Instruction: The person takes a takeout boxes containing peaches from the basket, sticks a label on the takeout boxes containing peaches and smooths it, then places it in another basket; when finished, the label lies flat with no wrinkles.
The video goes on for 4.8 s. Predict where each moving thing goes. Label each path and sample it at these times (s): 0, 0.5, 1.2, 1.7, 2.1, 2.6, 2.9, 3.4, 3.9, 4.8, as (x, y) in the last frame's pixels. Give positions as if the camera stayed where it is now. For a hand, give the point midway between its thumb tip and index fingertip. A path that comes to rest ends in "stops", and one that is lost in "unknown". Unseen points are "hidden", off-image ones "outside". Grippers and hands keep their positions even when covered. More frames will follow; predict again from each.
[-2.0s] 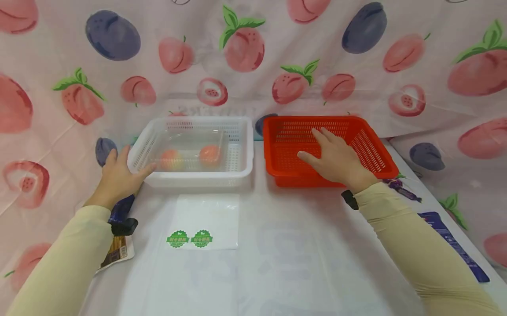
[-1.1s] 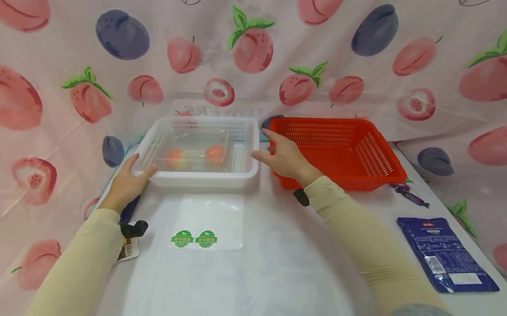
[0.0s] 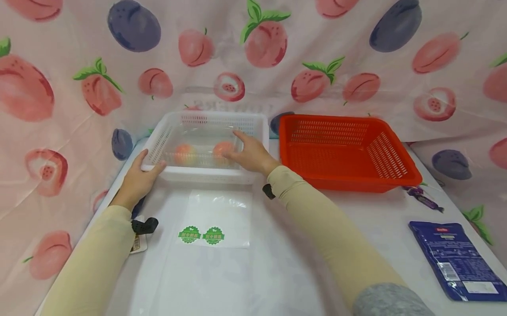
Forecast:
clear plastic takeout box with peaches: (205, 146) (205, 146) (202, 146) (202, 145) (200, 139) (209, 121) (216, 116) (233, 118) (252, 128) (296, 176)
right hand: (229, 141) (226, 140) (226, 144) (225, 144) (226, 139) (236, 122) (247, 118) (269, 122) (294, 132) (347, 185)

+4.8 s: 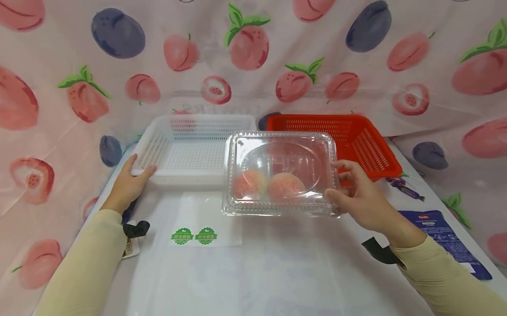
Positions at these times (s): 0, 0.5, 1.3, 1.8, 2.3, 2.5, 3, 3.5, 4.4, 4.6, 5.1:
clear plastic takeout box with peaches: (281, 173) (295, 199) (309, 215) (316, 211) (321, 209) stops
right hand: (328, 179) (341, 200) (348, 214) (356, 208) (358, 205) (359, 205) (361, 204) (366, 202) (310, 196) (282, 204) (233, 222)

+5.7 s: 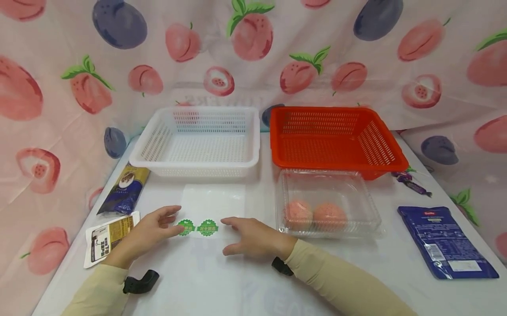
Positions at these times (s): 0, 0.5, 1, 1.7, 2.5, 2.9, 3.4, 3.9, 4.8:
round green sticker label: (208, 227) (208, 227) (209, 228) (213, 218) (258, 193) (299, 185) (325, 188) stops
left hand: (186, 216) (189, 212) (198, 216) (200, 207) (198, 210) (198, 213) (200, 217) stops
right hand: (224, 235) (225, 235) (224, 229) (218, 220) (262, 195) (303, 185) (327, 187) stops

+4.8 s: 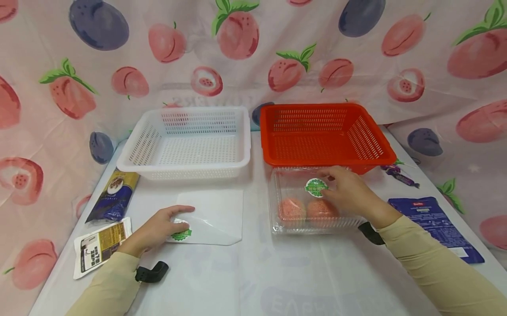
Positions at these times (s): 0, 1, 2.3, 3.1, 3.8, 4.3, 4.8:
clear plastic takeout box with peaches: (318, 200) (318, 200) (318, 200) (318, 200) (319, 202) (321, 203) (326, 175)
round green sticker label: (316, 187) (317, 188) (316, 188) (317, 187) (317, 189) (319, 189) (325, 160)
left hand: (195, 217) (192, 207) (249, 202) (280, 195) (284, 198) (280, 199) (283, 172)
right hand: (320, 183) (310, 192) (321, 188) (351, 183) (353, 190) (360, 192) (368, 165)

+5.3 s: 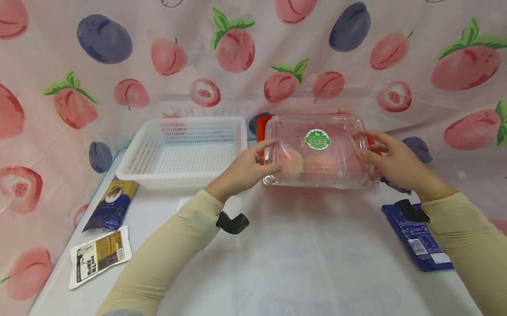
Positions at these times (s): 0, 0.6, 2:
clear plastic takeout box with peaches: (318, 151) (324, 131) (315, 145)
round green sticker label: (317, 140) (324, 119) (312, 136)
left hand: (282, 153) (269, 152) (272, 161)
right hand: (357, 141) (360, 119) (345, 135)

